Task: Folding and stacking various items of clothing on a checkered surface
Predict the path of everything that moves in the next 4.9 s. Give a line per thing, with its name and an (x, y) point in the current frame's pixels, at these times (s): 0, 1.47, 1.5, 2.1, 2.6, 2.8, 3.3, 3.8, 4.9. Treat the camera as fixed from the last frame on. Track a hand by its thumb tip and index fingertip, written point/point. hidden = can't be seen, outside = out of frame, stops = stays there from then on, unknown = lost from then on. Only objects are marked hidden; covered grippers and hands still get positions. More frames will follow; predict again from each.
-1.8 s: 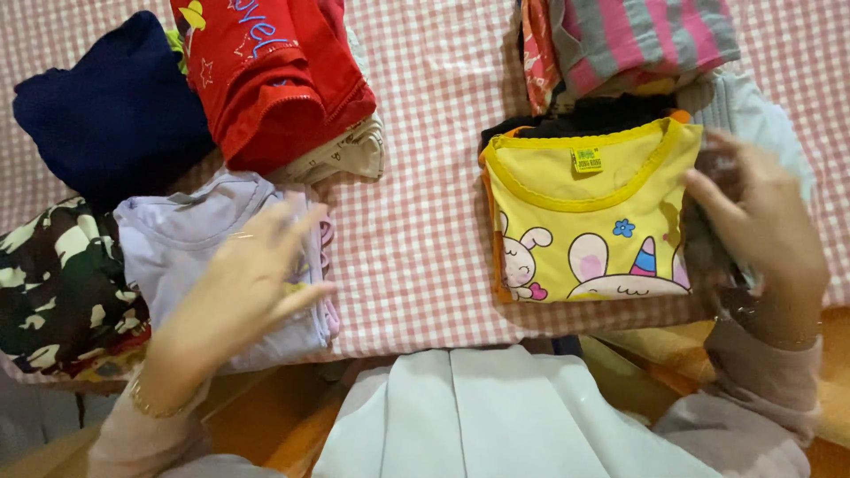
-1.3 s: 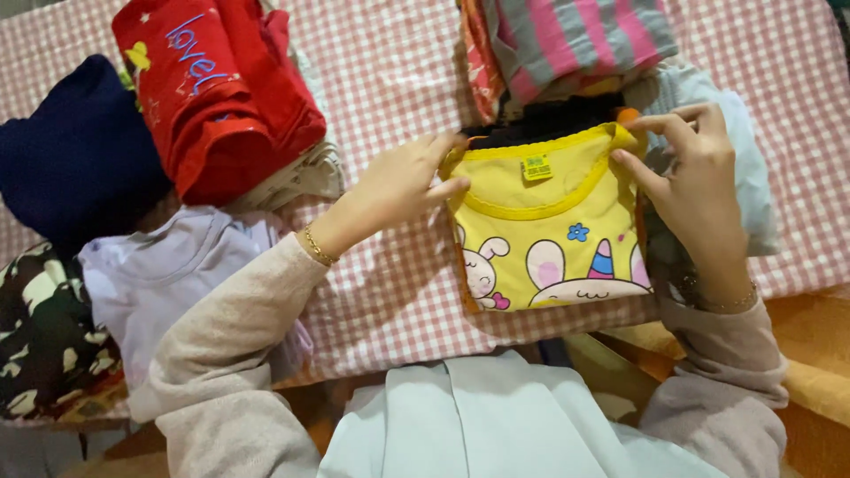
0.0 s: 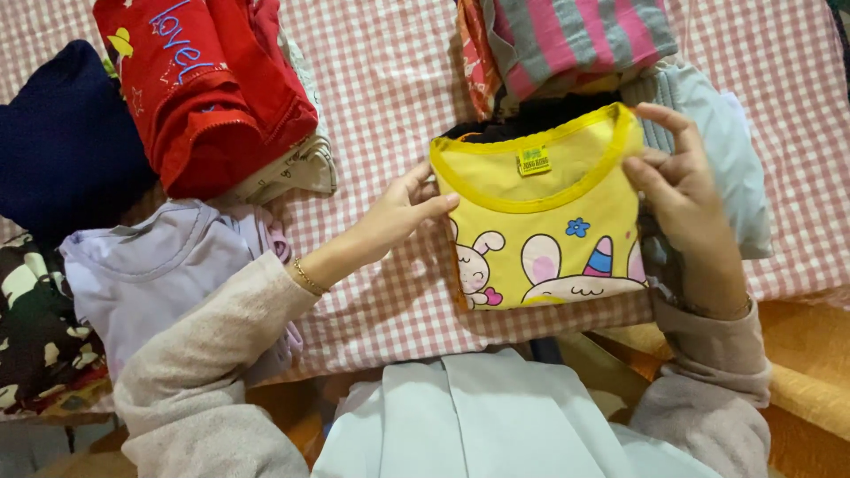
yellow bunny-print T-shirt: (545, 215) (463, 232) (465, 232) (453, 236) (423, 275) (416, 276) (380, 284) (344, 272) (330, 279)
left hand: (453, 195)/(452, 163) (379, 230)/(379, 188) (381, 234)/(381, 192) (341, 303)/(355, 258) (309, 286)/(343, 239) (293, 285)/(333, 234) (265, 287)/(312, 233) (248, 287)/(289, 249) (221, 302)/(257, 263)
right hand: (630, 165)/(643, 115) (524, 254)/(550, 205) (526, 254)/(550, 210) (469, 284)/(468, 261) (411, 295)/(399, 235) (422, 262)/(401, 215) (282, 214)/(293, 222) (379, 230)/(402, 200) (404, 250)/(408, 192)

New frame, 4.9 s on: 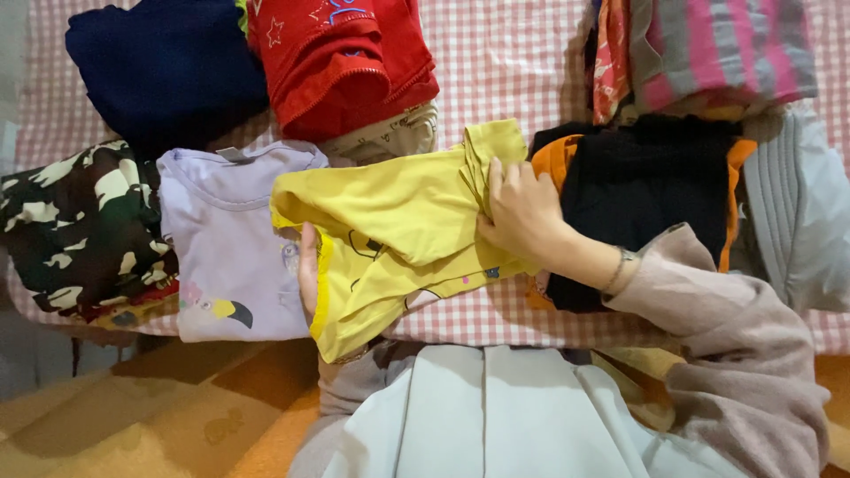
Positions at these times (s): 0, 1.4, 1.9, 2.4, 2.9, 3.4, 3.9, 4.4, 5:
yellow bunny-print T-shirt: (398, 228) (420, 226) (419, 225) (415, 222) (420, 225) (414, 223) (453, 221) (436, 198) (431, 203)
left hand: (305, 223)/(344, 194) (312, 225)/(350, 198) (310, 225)/(347, 200) (310, 226)/(351, 198) (311, 226)/(350, 199) (309, 226)/(347, 199) (342, 219)/(375, 193) (352, 229)/(383, 205) (352, 232)/(382, 205)
right hand: (480, 214)/(498, 156) (523, 208)/(550, 118) (546, 202)/(579, 156) (498, 269)/(514, 175) (536, 185)/(567, 169) (502, 201)/(532, 130) (558, 188)/(548, 145) (426, 281)/(407, 200) (449, 271)/(444, 247)

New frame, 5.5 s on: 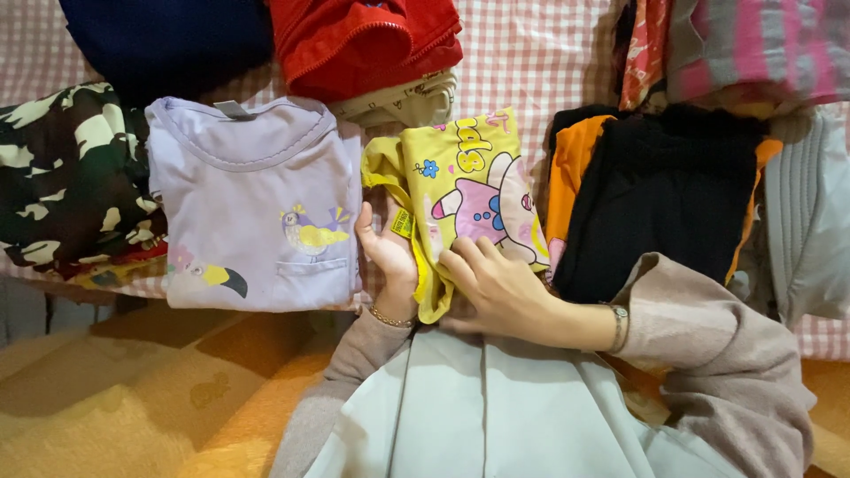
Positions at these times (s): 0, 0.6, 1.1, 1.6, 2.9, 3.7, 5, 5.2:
yellow bunny-print T-shirt: (458, 199) (485, 261) (484, 193) (481, 193) (477, 183) (467, 192) (239, 220) (219, 206)
left hand: (362, 208)/(400, 174) (380, 229)/(389, 192) (413, 200)/(394, 157) (427, 202)/(385, 144) (424, 248)/(390, 180) (418, 235)/(391, 190) (160, 221)/(158, 211) (134, 207)/(134, 200)
right hand: (446, 322)/(442, 256) (559, 270)/(559, 241) (533, 152)/(539, 128) (535, 127)/(555, 115) (558, 97)/(570, 85) (549, 106)/(564, 94) (306, 184)/(301, 155) (314, 163)/(317, 80)

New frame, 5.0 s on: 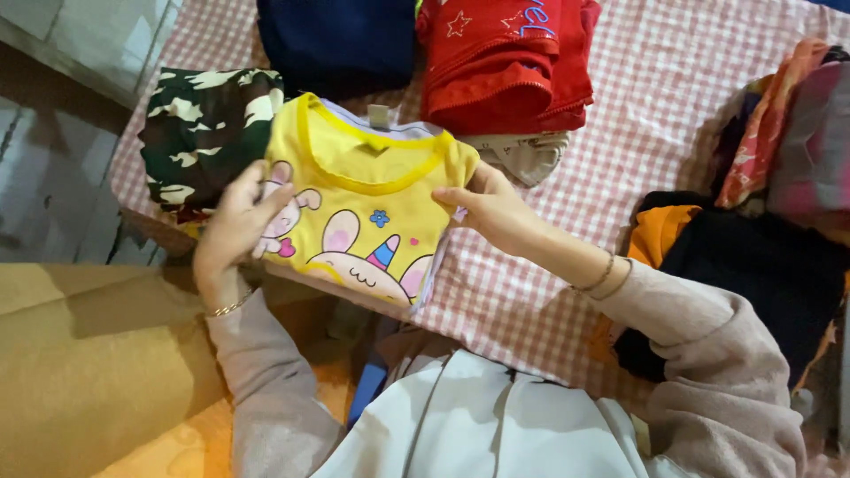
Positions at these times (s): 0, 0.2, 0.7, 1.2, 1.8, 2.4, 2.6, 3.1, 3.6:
yellow bunny-print T-shirt: (359, 206) (353, 189) (351, 189) (389, 174) stops
black leggings: (744, 279) (744, 279) (744, 279) (744, 279) (744, 279) (749, 302) (717, 302) (679, 285) (699, 165)
left hand: (292, 189)/(290, 179) (280, 171)/(276, 164) (282, 118)/(287, 132) (421, 195)/(394, 111) (439, 201)/(422, 117) (632, 234)/(585, 264) (626, 261)/(617, 234) (651, 290)/(695, 230) (494, 144)/(523, 16)
right hand: (438, 191)/(433, 164) (461, 175)/(481, 104) (717, 211)/(731, 127) outside (822, 303)/outside (670, 330)/(688, 317) (665, 348)/(705, 295) (670, 334)/(737, 255) outside

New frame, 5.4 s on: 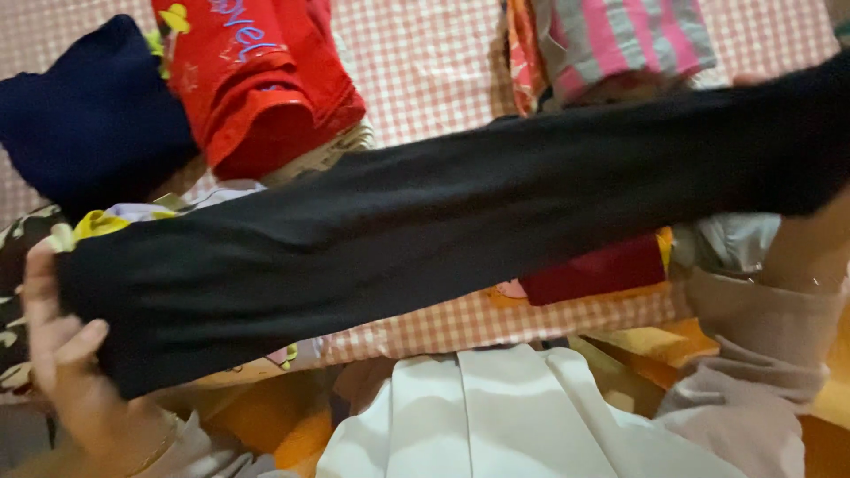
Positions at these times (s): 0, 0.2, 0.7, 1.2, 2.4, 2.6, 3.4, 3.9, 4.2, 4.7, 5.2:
black leggings: (438, 219) (450, 247) (458, 224) (462, 237) (354, 269) (408, 254) (430, 259) (379, 299) (346, 258) (143, 315) (138, 294)
left hand: (107, 330)/(52, 237) (137, 317)/(96, 243) (171, 310)/(118, 248) (198, 310)/(172, 257) (225, 334)/(182, 280) (262, 346)/(214, 286) (432, 404)/(396, 286) (317, 351)/(325, 270) (324, 371)/(337, 312) (34, 395)/(72, 323) (101, 401)/(36, 395)

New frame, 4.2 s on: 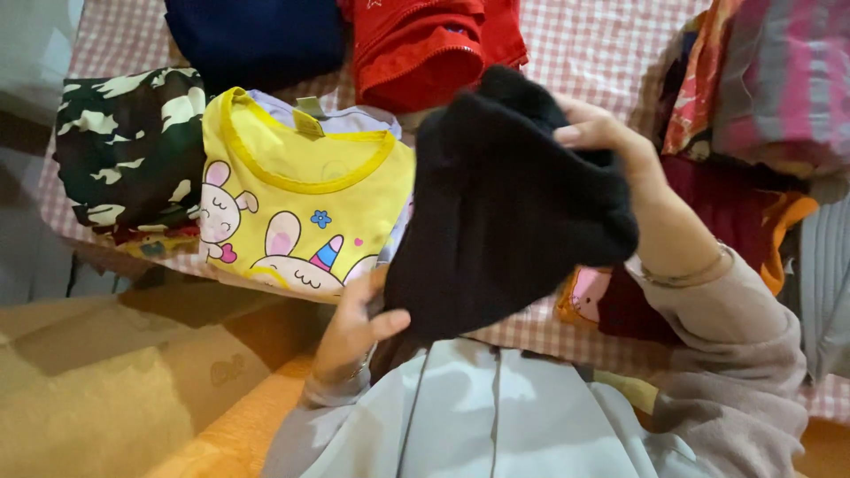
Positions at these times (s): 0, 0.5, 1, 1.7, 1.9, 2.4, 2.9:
black leggings: (505, 212) (296, 195) (330, 171) stops
maroon folded garment: (717, 219) (717, 219) (717, 219) (717, 219) (717, 219) (717, 219) (737, 256)
left hand: (402, 314)/(419, 265) (151, 233)/(191, 182) (199, 263)/(146, 234) (326, 207)/(277, 154) (323, 206)/(274, 155) (382, 257)/(395, 162) (526, 186)/(545, 155)
right hand: (570, 133)/(507, 100) (371, 111)/(356, 87) (399, 168)/(384, 88) (731, 260)/(763, 232) (722, 246)/(785, 217) (724, 214)/(753, 209) (733, 198)/(762, 170)

